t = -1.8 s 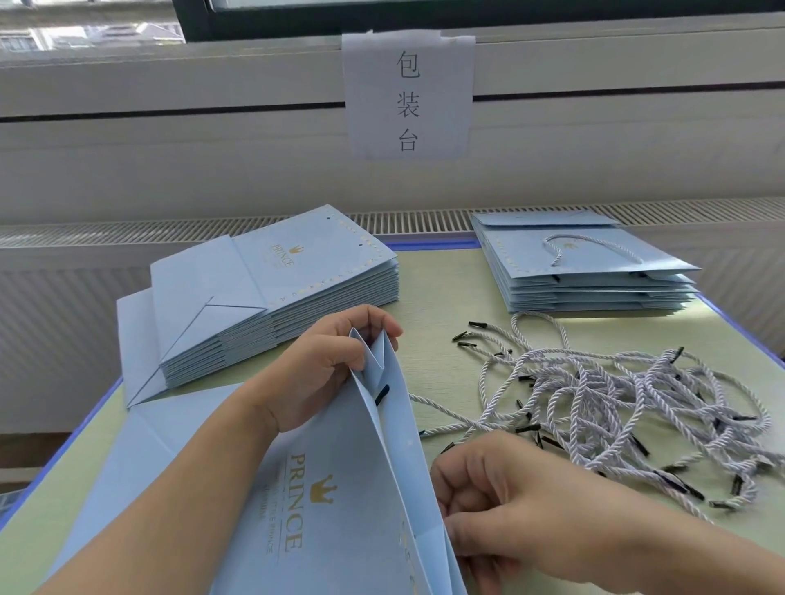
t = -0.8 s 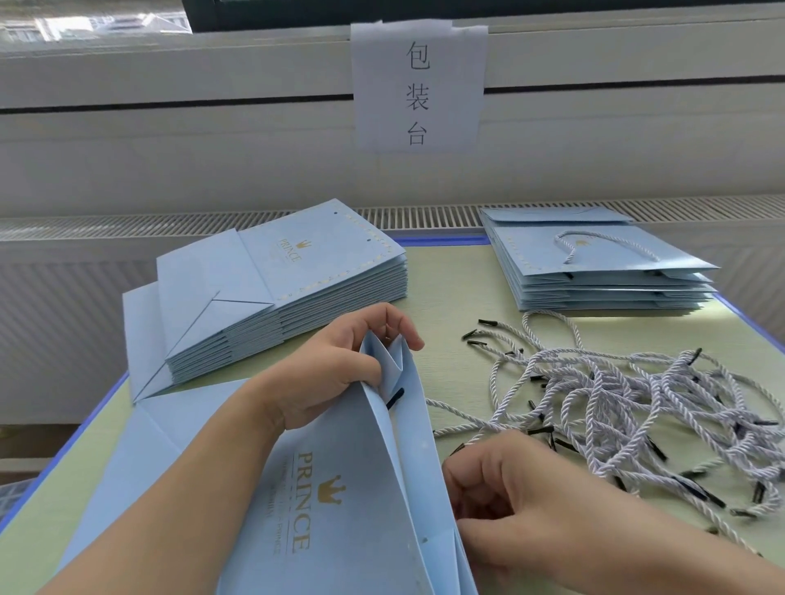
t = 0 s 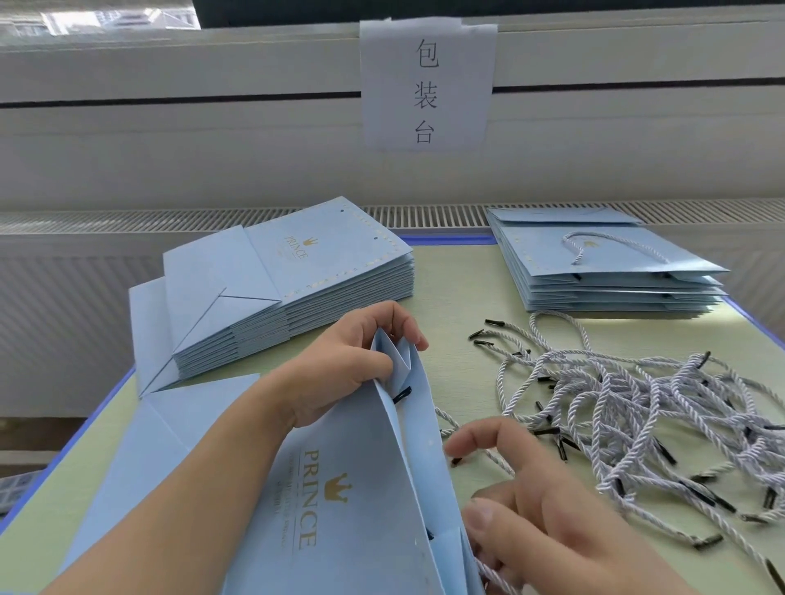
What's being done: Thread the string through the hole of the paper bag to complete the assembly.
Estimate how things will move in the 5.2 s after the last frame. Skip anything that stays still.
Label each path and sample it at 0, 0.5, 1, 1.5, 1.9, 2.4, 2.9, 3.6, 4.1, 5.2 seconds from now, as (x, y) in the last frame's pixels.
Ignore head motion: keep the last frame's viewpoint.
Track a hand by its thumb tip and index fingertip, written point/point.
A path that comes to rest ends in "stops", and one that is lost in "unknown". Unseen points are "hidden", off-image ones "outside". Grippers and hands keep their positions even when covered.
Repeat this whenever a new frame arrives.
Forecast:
light blue paper gift bag: (285, 496) (289, 496) (287, 497) (285, 496) (285, 495) (287, 494) (285, 493) (323, 498) hidden (296, 499)
white twisted cord with black tips: (497, 462) (499, 447) (503, 523) (498, 431) (514, 498) (547, 440) (529, 409) (660, 531) hidden (415, 456)
left hand: (381, 380)/(420, 353) (391, 386)/(427, 361) (388, 381)/(421, 357) (388, 372)/(425, 353) (371, 373)/(395, 346) (373, 375)/(397, 346) (393, 363)/(422, 336) (485, 255)/(444, 201) unknown
right hand: (470, 528)/(436, 449) (443, 522)/(397, 530) (446, 556)/(421, 547) (433, 507)/(429, 495) (439, 517)/(430, 505) (507, 456)/(543, 468) (511, 401)/(502, 409) (443, 392)/(434, 404) (567, 329)/(590, 328) (540, 431)/(463, 400)

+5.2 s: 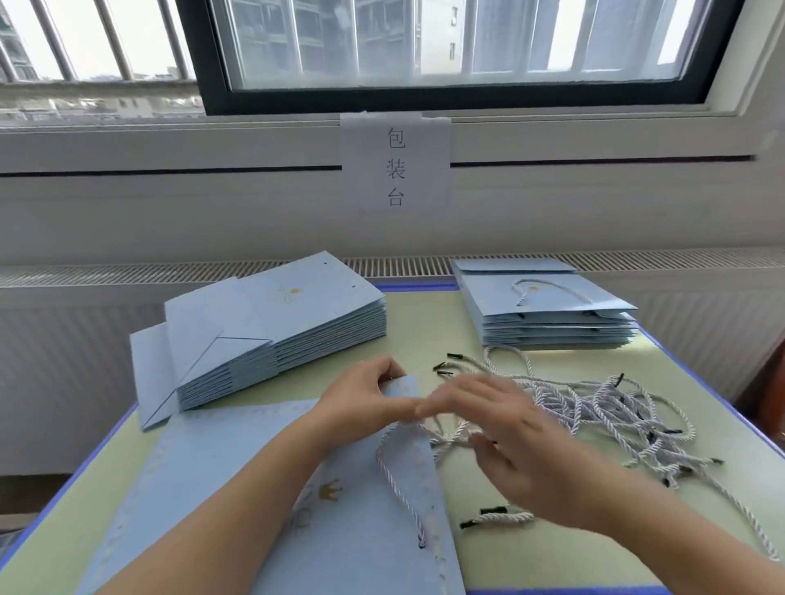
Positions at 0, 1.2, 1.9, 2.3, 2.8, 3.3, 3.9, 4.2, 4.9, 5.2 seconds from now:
white twisted cord with black tips: (385, 469) (354, 440) (354, 437) (348, 433) (346, 434) (345, 436) (344, 442) stops
white twisted cord with black tips: hidden (460, 383) (490, 393) (484, 397) (424, 421) (414, 415) (411, 410) (416, 406) (433, 400) (449, 364)
left hand: (434, 406)/(408, 388) (382, 393)/(401, 374) (383, 393)/(397, 377) (376, 390)/(393, 373) (375, 390)/(391, 374) (371, 400)/(388, 374) (379, 390)/(399, 373) (382, 387)/(400, 374) (370, 392)/(398, 374) (375, 388)/(398, 373)
right hand: (480, 436)/(418, 410) (422, 381)/(421, 389) (386, 410)/(396, 425) (377, 412)/(369, 418) (379, 394)/(385, 387) (384, 419)/(353, 411) (376, 420)/(355, 420) (376, 402)/(365, 406) (407, 393)/(407, 400) (449, 354)/(444, 350)

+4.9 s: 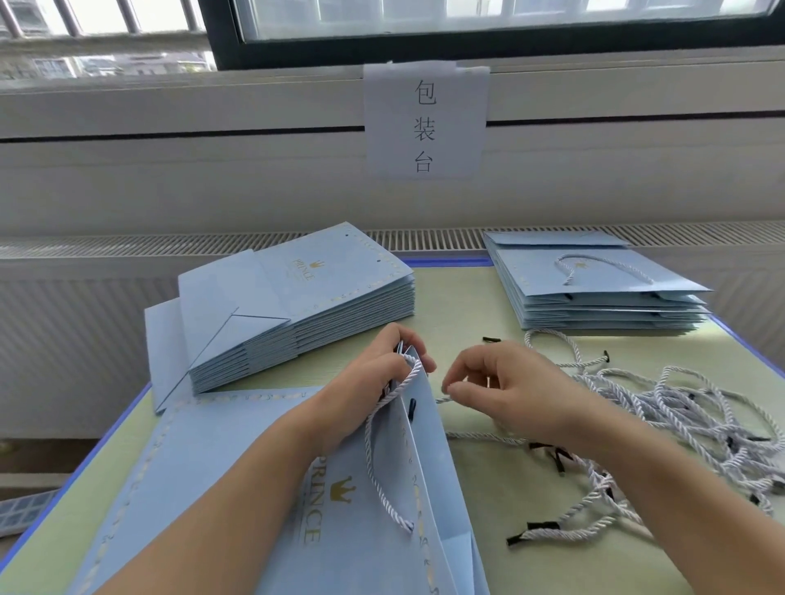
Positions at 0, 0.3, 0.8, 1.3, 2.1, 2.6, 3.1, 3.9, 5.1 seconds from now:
white twisted cord with black tips: (368, 436) (369, 436) (369, 435) (364, 430) (360, 420) (358, 419) (353, 422) (349, 423) (352, 431)
white twisted cord with black tips: (472, 393) (495, 355) (558, 290) (473, 418) (495, 408) (487, 416) (482, 425) (448, 415) (472, 429)
left hand: (399, 381)/(432, 362) (406, 378)/(430, 360) (405, 378)/(429, 363) (402, 373)/(424, 356) (393, 367)/(414, 350) (392, 367)/(409, 349) (389, 371)/(405, 347) (393, 368)/(404, 343) (387, 380)/(402, 351)
right hand: (442, 384)/(441, 392) (496, 344)/(489, 337) (714, 213)/(693, 182) (475, 412)/(482, 400) (437, 502)/(429, 513) (421, 485)/(388, 492) (415, 509)/(389, 512) (427, 515)/(446, 477) (416, 499)/(409, 510)

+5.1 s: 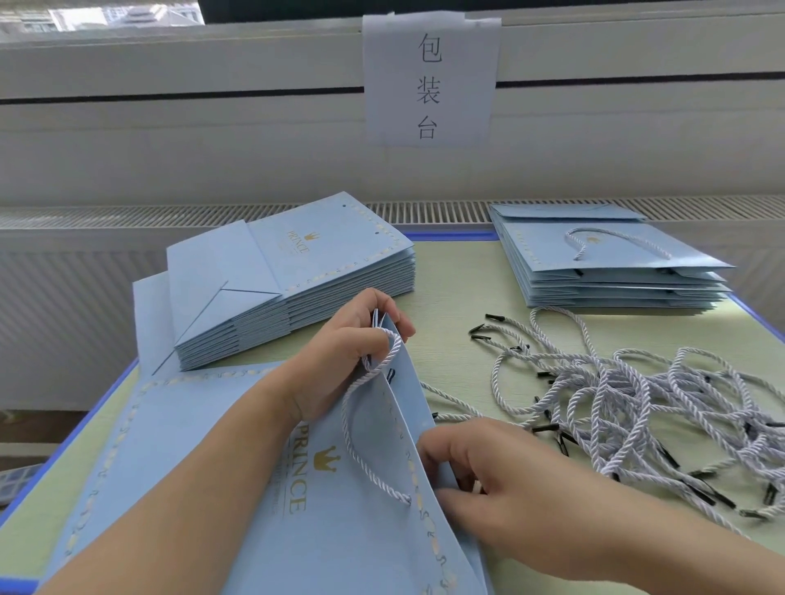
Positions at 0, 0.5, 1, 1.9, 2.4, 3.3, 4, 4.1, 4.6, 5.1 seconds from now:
light blue paper gift bag: (276, 478) (274, 482) (276, 479) (277, 476) (278, 478) (314, 459) (502, 255) (515, 296) (557, 220) (649, 71)
white twisted cord with black tips: (346, 411) (348, 414) (351, 409) (348, 403) (352, 411) (396, 357) (457, 393) (432, 513) (516, 391) (588, 230)
white twisted cord with black tips: (472, 412) (446, 418) (442, 398) (508, 458) (530, 361) outside (537, 323) (509, 400) (688, 194) (758, 47)
left hand: (383, 359)/(400, 328) (388, 357)/(409, 330) (384, 348)/(403, 326) (378, 349)/(398, 321) (390, 353)/(405, 331) (470, 195)/(459, 162) (352, 120)/(487, 202) (407, 227)/(478, 248) (451, 240)/(460, 205) (564, 106)/(561, 55)
right hand: (411, 484)/(404, 495) (437, 494)/(433, 502) (438, 461)/(421, 481) (398, 389)/(387, 313) (512, 354)/(477, 318) (419, 430)/(403, 426) (626, 342)/(498, 265) (597, 383)/(478, 328) (719, 266)/(660, 199) (754, 99)/(743, 81)

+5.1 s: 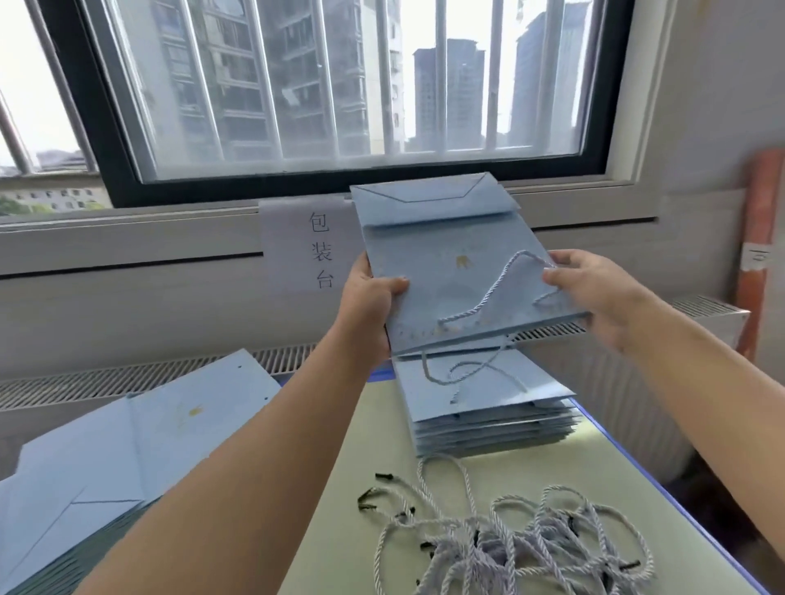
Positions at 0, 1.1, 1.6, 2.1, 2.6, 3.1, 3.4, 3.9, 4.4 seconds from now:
light blue paper gift bag: (456, 264) (478, 369) stops
light blue paper gift bag: (153, 436) (153, 436) (153, 436) (153, 436) (153, 436) (153, 436) (196, 448) (197, 547) outside
white twisted cord with black tips: (515, 255) (496, 330) (481, 349) (484, 365) stops
left hand: (404, 288)/(396, 250) (425, 376)/(410, 359) (465, 365)/(466, 360) (471, 375)/(466, 368) (308, 404)/(268, 351) (241, 443)/(234, 438) (249, 459)/(250, 422) (298, 395)/(253, 344) (326, 492)/(284, 528)
right hand: (535, 276)/(529, 261) (508, 330)/(498, 331) (490, 345)/(490, 351) (489, 365)/(499, 358) (392, 357)/(410, 366) (306, 386)/(316, 425) (291, 389)/(284, 412) outside/(304, 545) outside

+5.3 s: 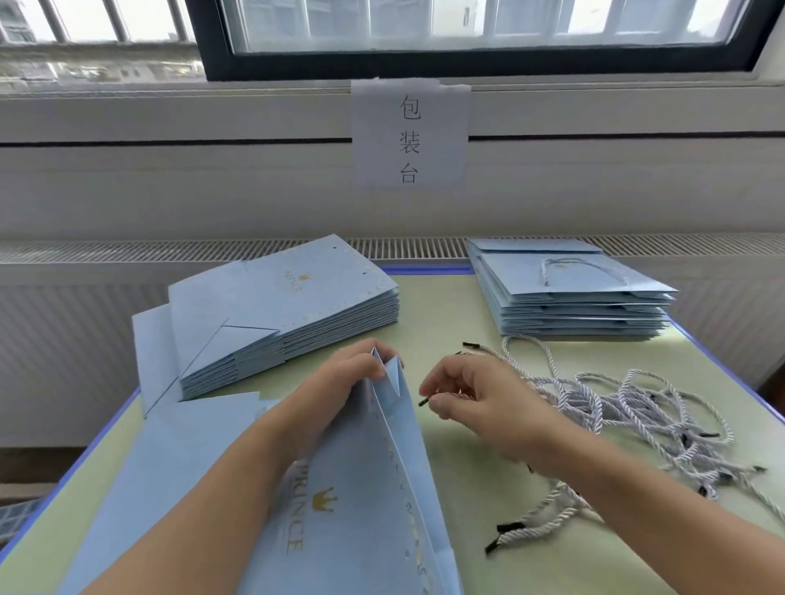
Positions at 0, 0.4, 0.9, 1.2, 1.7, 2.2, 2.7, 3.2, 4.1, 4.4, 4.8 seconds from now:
white twisted cord with black tips: (491, 399) (485, 410) (483, 416) (480, 419) (432, 426) (426, 413) (461, 417) (494, 328) (453, 388) (459, 393) (454, 403)
left hand: (385, 380)/(404, 376) (380, 379)/(399, 376) (384, 380)/(398, 377) (381, 378)/(395, 377) (381, 378)/(395, 376) (380, 378)/(397, 376) (376, 376)/(395, 376) (377, 377)/(393, 378) (361, 368)/(379, 363) stops
right hand: (430, 393)/(420, 396) (417, 403)/(408, 406) (403, 414)/(395, 432) (401, 410)/(386, 431) (388, 432)/(377, 415) (380, 421)/(371, 422) (425, 398)/(422, 402) (579, 265)/(561, 254) (440, 476)/(436, 485) (421, 494)/(396, 505) (400, 504)/(378, 510)

